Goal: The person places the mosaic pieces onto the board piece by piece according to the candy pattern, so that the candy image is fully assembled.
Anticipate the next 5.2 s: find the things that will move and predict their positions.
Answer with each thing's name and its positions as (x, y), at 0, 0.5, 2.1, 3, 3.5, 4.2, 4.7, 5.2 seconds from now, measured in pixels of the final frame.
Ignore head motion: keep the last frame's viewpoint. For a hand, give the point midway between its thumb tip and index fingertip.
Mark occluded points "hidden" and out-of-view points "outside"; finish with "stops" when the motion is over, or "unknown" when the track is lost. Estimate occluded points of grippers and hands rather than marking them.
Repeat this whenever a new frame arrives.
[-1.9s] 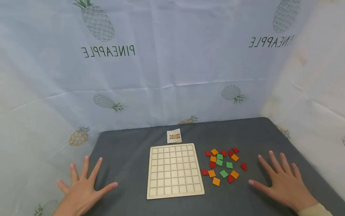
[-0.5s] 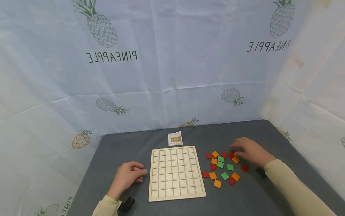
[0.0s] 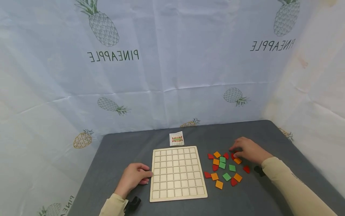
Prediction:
red quarter-circle tile: (233, 156) (232, 155) (204, 156) (195, 161) stops
right hand: (234, 156) (233, 156) (204, 158) (195, 164) (195, 164) (197, 164) (231, 164) (240, 165)

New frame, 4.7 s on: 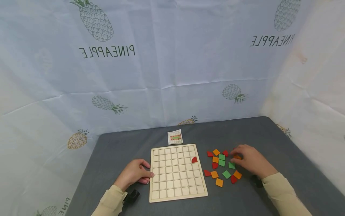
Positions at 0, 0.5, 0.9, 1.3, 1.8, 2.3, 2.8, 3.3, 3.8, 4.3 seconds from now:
orange square tile: (237, 157) (237, 157) (236, 158) (219, 157) (198, 165) stops
right hand: (231, 162) (240, 163) (239, 162) (221, 162) (200, 168) (198, 169) (197, 169) (198, 170) (203, 164) (223, 160)

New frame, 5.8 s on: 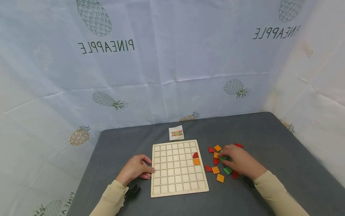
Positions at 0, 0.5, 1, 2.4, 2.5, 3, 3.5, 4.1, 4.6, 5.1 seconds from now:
red quarter-circle tile: (216, 161) (216, 161) (219, 162) (198, 168) stops
right hand: (222, 163) (216, 166) (220, 167) (200, 172) (200, 172) (200, 172) (200, 172) (208, 161) (220, 151) (224, 150)

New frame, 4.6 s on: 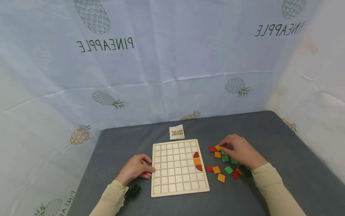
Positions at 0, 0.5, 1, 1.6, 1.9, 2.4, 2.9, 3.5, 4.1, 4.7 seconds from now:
red quarter-circle tile: (212, 149) (212, 149) (212, 149) (211, 149) (207, 148) (197, 151) (189, 154) stops
right hand: (221, 151) (224, 150) (216, 151) (212, 152) (207, 152) (198, 154) (190, 159) (188, 159) (189, 159) (209, 155)

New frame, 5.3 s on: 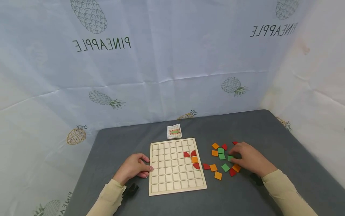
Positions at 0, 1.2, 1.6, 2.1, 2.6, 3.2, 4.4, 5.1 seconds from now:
green square tile: (231, 158) (193, 158) (188, 160) stops
right hand: (231, 162) (195, 161) (190, 163) (189, 163) (189, 163) (194, 160) (244, 163) (233, 151)

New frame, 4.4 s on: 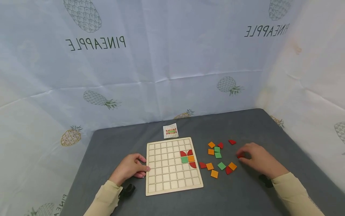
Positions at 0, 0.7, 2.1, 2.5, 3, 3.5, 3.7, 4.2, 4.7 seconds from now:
red quarter-circle tile: (220, 145) (220, 145) (222, 149) (203, 155) (186, 164) stops
right hand: (239, 161) (228, 150) (222, 154) (204, 160) (186, 169) (185, 169) (186, 170) (186, 170) (190, 163)

